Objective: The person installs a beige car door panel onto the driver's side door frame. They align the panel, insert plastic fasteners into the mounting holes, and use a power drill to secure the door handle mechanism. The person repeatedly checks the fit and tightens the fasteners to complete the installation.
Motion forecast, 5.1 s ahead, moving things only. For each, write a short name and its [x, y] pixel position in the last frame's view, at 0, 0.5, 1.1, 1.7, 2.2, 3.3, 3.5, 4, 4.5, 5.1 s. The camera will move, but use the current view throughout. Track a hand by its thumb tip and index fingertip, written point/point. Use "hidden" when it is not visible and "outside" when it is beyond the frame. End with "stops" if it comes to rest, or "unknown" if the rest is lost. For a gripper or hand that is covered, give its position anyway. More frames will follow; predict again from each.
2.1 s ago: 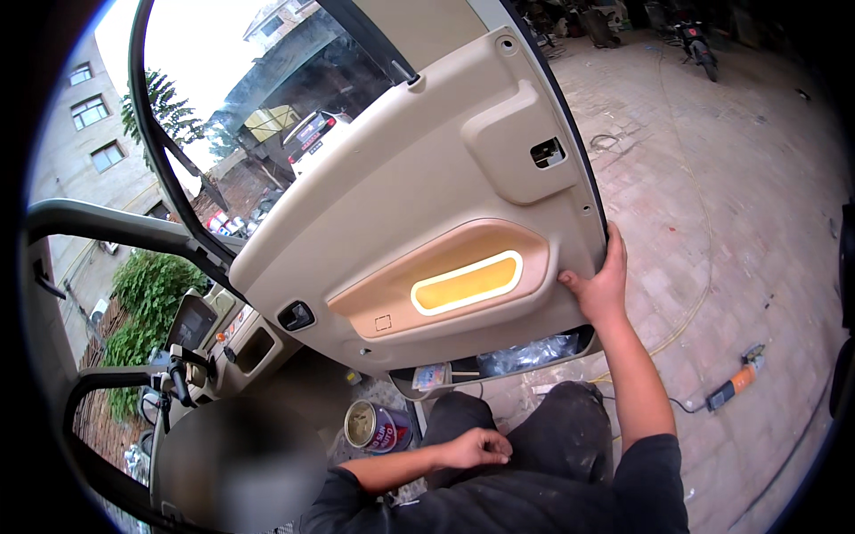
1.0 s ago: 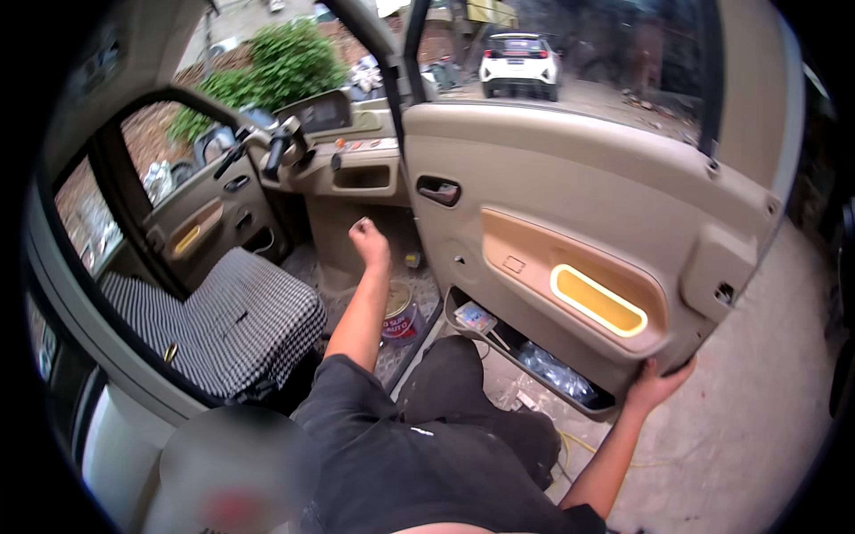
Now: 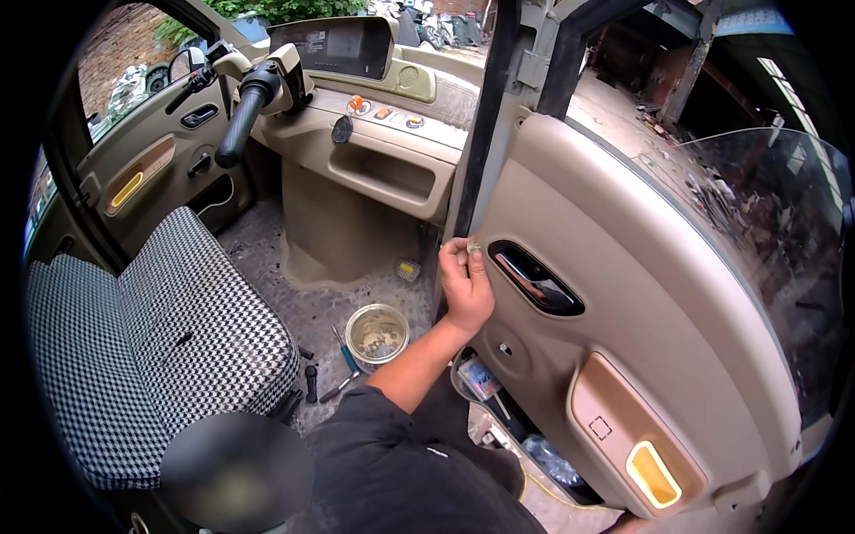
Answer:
beige car door panel: [621, 327] [627, 341] [617, 355] [633, 383] [658, 371] [661, 361] [668, 363] [677, 369] [677, 372] [699, 436]
small beige plastic fastener: [473, 248] [469, 246] [449, 234] [436, 224] [427, 212] [425, 205] [430, 212] [427, 207] [428, 208] [791, 458]
left hand: [474, 252]/[467, 239] [474, 249]/[465, 236] [457, 239]/[444, 227] [441, 227]/[427, 215] [436, 212]/[422, 202] [433, 209]/[423, 197] [438, 211]/[427, 202] [437, 209]/[426, 199] [438, 211]/[425, 200] [783, 462]/[795, 454]
right hand: [677, 484]/[681, 475] [675, 499]/[679, 488] [670, 507]/[674, 491] [650, 503]/[662, 485] [650, 498]/[687, 479] [657, 493]/[685, 476] [662, 498]/[685, 488] [702, 467]/[751, 466] [706, 459]/[752, 460] [705, 454]/[753, 460]

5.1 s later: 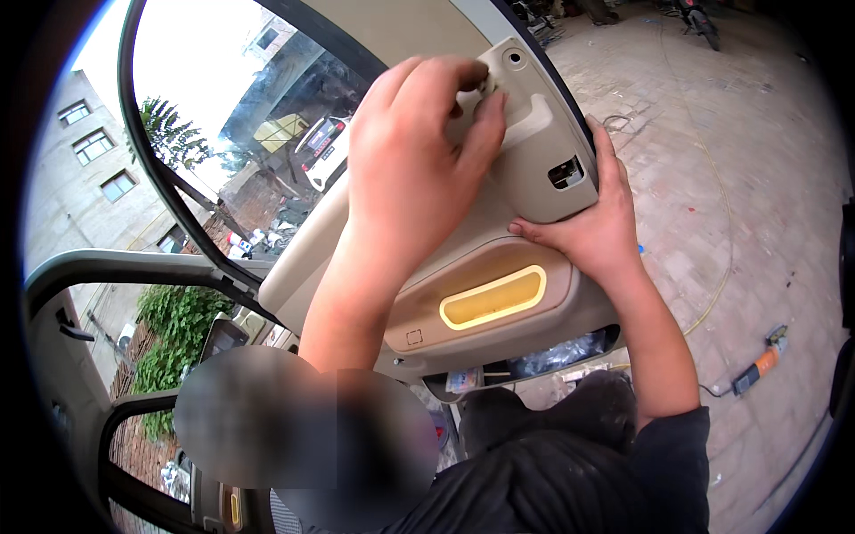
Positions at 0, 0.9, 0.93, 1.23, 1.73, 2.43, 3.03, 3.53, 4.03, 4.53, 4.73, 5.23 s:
beige car door panel: [461, 247] [440, 222] [440, 221] [438, 227] [439, 246] [474, 266] [513, 239] [503, 233] [435, 312] stops
small beige plastic fastener: [488, 84] [504, 61] [505, 60] [508, 67] [550, 443] hidden hidden hidden hidden hidden hidden hidden
left hand: [492, 103]/[476, 82] [513, 74]/[484, 62] [512, 75]/[485, 61] [516, 75]/[492, 54] [545, 451]/[546, 441] [513, 401]/[520, 398] [519, 384]/[521, 387] [518, 378]/[529, 385] [515, 378]/[526, 375] [507, 391]/[510, 388] [449, 420]/[448, 414] [416, 427]/[415, 424]
right hand: [523, 223]/[594, 119] [511, 222]/[582, 117] [512, 223]/[582, 118] [511, 226]/[580, 120] [512, 208]/[573, 116] [584, 193]/[607, 161] [662, 150]/[675, 132] [648, 171]/[700, 138] [423, 420]/[413, 411] [426, 397]/[424, 391] stops

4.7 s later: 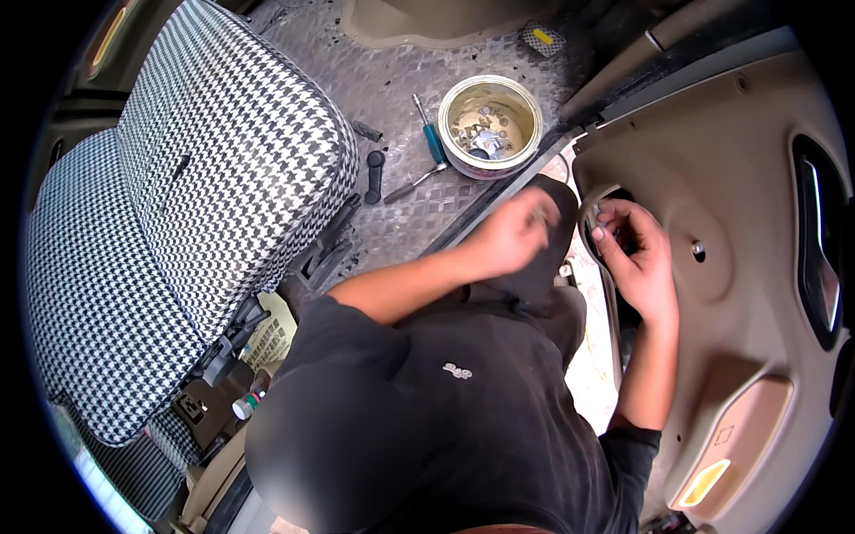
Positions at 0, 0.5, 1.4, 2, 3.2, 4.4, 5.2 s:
beige car door panel: [735, 327] [735, 327] [735, 327] [735, 327] [735, 327] [768, 350] [764, 345]
small beige plastic fastener: hidden hidden hidden [602, 226] [639, 268] outside hidden
left hand: [543, 223]/[551, 216] [491, 137]/[492, 125] [536, 158]/[541, 154] [499, 110]/[501, 106] [570, 204]/[577, 191] [673, 320]/[694, 324] [671, 291]/[699, 288]
right hand: [596, 230]/[604, 214] [595, 233]/[602, 206] [592, 225]/[601, 199] [595, 234]/[609, 218] [620, 265]/[646, 271] outside unknown

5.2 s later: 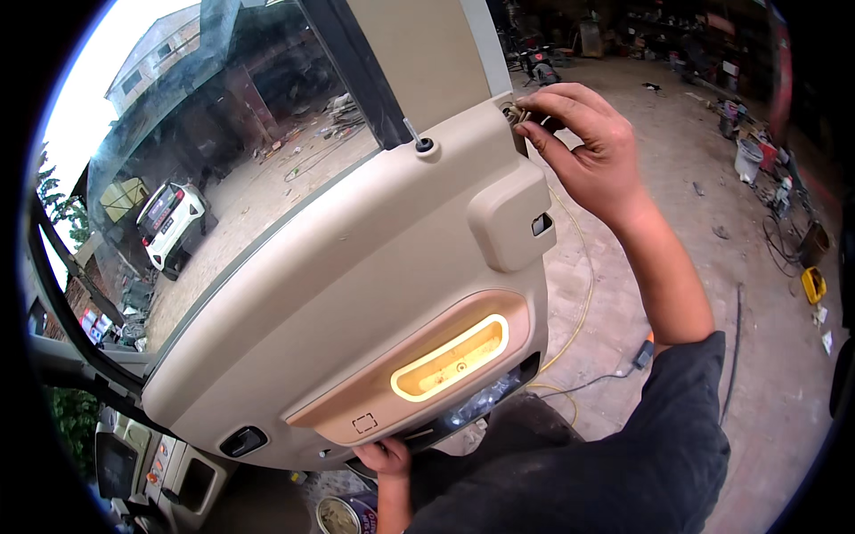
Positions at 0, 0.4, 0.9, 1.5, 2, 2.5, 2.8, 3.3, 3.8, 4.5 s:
beige car door panel: [381, 307] [381, 310] [379, 309] [378, 310] [378, 303] [383, 299] [382, 295] [394, 287] [398, 300] [400, 293]
small beige plastic fastener: [514, 115] [514, 116] [508, 117] [509, 119] [505, 114] [495, 112] [485, 111] [463, 119] [456, 121] [453, 117]
left hand: [379, 433]/[364, 417] [379, 435]/[364, 419] [381, 436]/[363, 419] [381, 437]/[362, 420] [378, 434]/[365, 418] [379, 435]/[367, 417] [378, 437]/[368, 422] [411, 452]/[417, 439] [478, 129]/[479, 111] [465, 126]/[462, 115]
right hand: [528, 126]/[527, 105] [524, 129]/[521, 114] [522, 122]/[516, 111] [526, 123]/[520, 116] [520, 117]/[524, 114] [494, 109]/[481, 104] [483, 108]/[469, 112] [471, 115]/[458, 119] [465, 114]/[452, 119] [462, 115]/[451, 119]

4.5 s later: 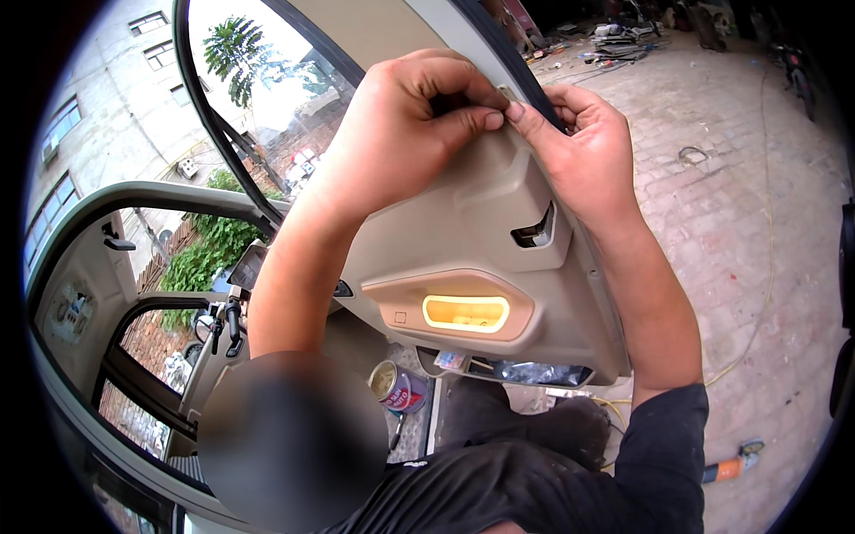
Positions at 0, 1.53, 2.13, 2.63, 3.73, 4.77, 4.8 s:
beige car door panel: [461, 247] [462, 236] [463, 237] [542, 261] [403, 312] stops
left hand: [490, 123]/[491, 109] [480, 79]/[504, 57] [425, 354]/[414, 346] [437, 371]/[434, 362] [381, 377]/[382, 374] [386, 370]/[389, 364] [384, 370]/[385, 364]
right hand: [509, 105]/[514, 105] [519, 102]/[521, 83] [649, 75]/[637, 71] [750, 138]/[771, 70] [505, 415]/[517, 431] [389, 368]/[390, 360] [387, 367]/[388, 361]

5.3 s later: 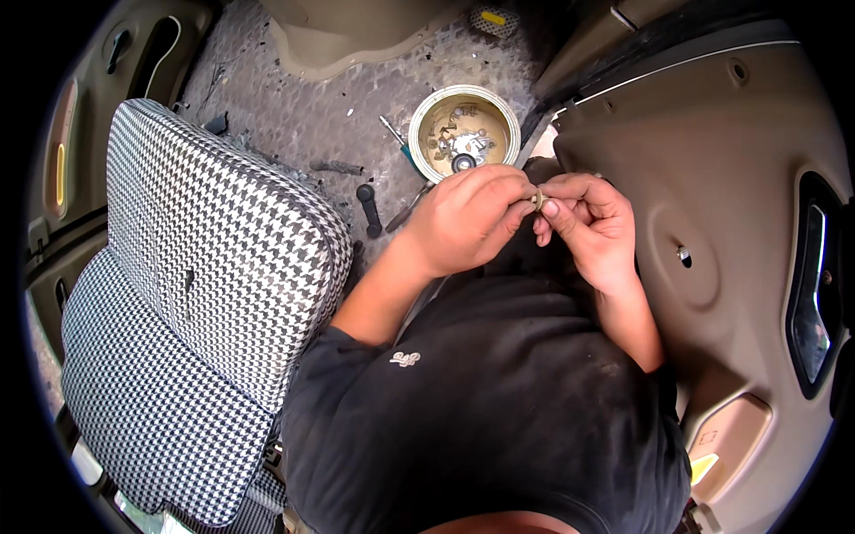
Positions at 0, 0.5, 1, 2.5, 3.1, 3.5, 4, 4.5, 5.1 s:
beige car door panel: [728, 314] [728, 314] [728, 314] [806, 297] [778, 316] [781, 313] [787, 334] [787, 324] [780, 335]
small beige plastic fastener: [538, 200] [555, 193] [568, 200] hidden [601, 107] [610, 98] [621, 113] hidden hidden
left hand: [524, 202]/[523, 189] [494, 161]/[502, 160] [561, 214]/[566, 185] unknown
right hand: [548, 205]/[542, 193] [564, 194]/[560, 187] [576, 202]/[575, 197] [703, 208]/[800, 182] [736, 190]/[786, 101] unknown

